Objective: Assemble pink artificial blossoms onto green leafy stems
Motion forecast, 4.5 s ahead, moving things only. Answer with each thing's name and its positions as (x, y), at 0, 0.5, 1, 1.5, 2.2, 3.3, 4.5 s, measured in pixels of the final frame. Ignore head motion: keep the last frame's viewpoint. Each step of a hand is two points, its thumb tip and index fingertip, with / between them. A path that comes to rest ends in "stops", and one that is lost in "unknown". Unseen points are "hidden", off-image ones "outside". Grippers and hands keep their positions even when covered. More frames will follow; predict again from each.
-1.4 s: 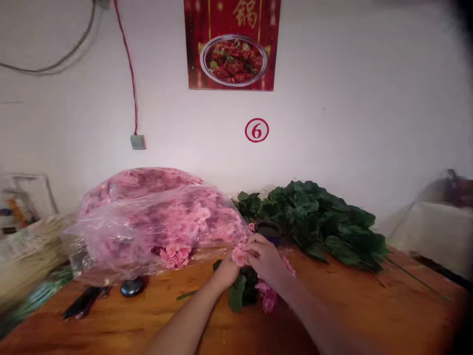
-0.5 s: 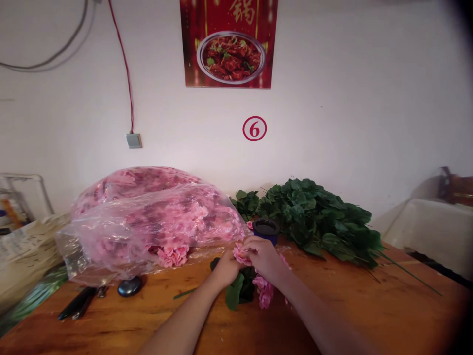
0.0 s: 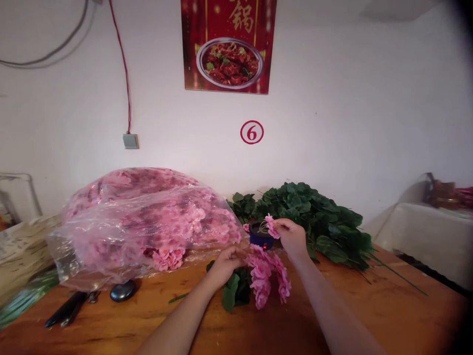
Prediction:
small pink blossom sprig: (271, 227) (273, 227) (271, 227) (276, 227) (276, 228) (256, 239) (257, 244)
right hand: (275, 224)/(272, 224) (277, 225)/(273, 226) (275, 225)/(272, 227) (278, 224)/(277, 225) (278, 225)/(277, 226) (262, 241)/(258, 239) (256, 251)/(253, 250)

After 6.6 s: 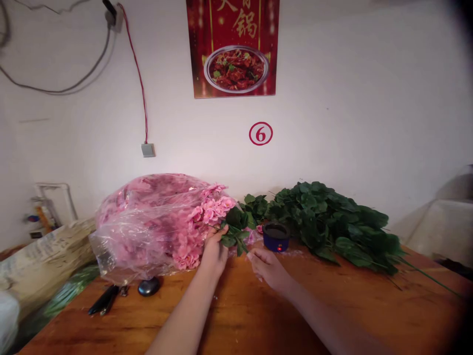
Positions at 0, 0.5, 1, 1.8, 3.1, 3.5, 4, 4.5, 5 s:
green leafy stem: hidden hidden hidden hidden hidden hidden (325, 207) (332, 206) (347, 210)
left hand: (229, 228)/(224, 228) (228, 228)/(223, 229) (228, 234)/(225, 233) (226, 231)/(228, 228) (235, 238)/(248, 244) (238, 238)/(250, 245) (239, 237)/(251, 248) (241, 239)/(252, 249) (244, 242)/(255, 251)

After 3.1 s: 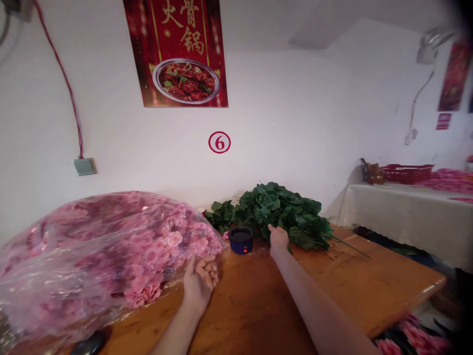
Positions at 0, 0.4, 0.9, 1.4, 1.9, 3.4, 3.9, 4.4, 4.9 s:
green leafy stem: hidden hidden (277, 207) (281, 206) (291, 207) hidden (223, 272) (221, 288) (218, 305)
left hand: (199, 255)/(212, 259) (201, 255)/(214, 260) (202, 254)/(215, 262) (205, 255)/(217, 263) (208, 257)/(220, 264) (219, 263)/(224, 261) unknown

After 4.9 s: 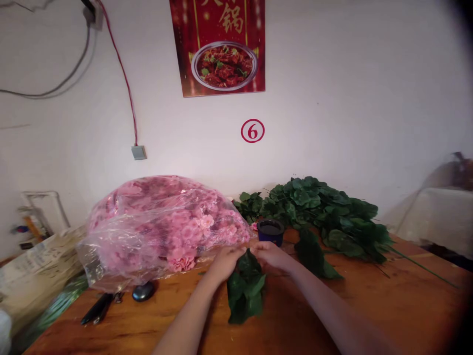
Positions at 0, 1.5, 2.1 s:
green leafy stem: (245, 286) (242, 303) (242, 303)
left hand: (245, 248)/(244, 261) (215, 242)/(211, 226) (215, 240)/(211, 241)
right hand: (250, 249)/(252, 257) (256, 307)/(238, 271) (255, 307)/(238, 271)

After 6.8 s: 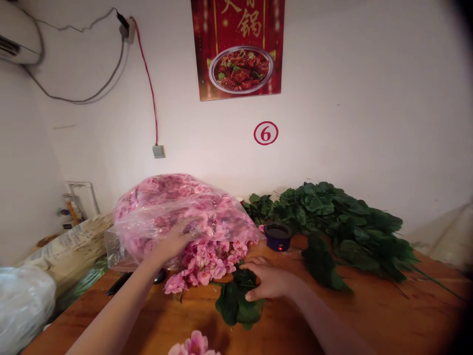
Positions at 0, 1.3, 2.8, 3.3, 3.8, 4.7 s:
left hand: (198, 233)/(199, 220) (191, 329)/(196, 315) (199, 325)/(203, 318) stops
right hand: (250, 305)/(240, 269) (251, 299)/(242, 269) stops

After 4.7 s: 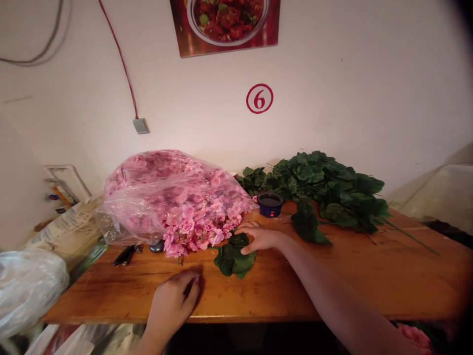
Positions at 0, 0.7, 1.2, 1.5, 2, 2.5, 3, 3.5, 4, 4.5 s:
pink blossom cluster: hidden hidden hidden (208, 225) (255, 210) (244, 218) (239, 222) (235, 225) stops
left hand: (197, 281)/(203, 277) (202, 247)/(197, 246) (205, 237)/(204, 240) (208, 233)/(206, 234) (249, 216)/(247, 219) (245, 224)/(246, 215) (247, 225)/(247, 220) (246, 227)/(245, 227) stops
right hand: (244, 255)/(235, 235) (244, 256)/(234, 236) (244, 255)/(235, 236) (244, 255)/(235, 236) (253, 231)/(241, 215) (248, 216)/(245, 207) (245, 214)/(240, 219) (236, 226)/(231, 225) (233, 231)/(231, 227) (237, 230)/(231, 220)

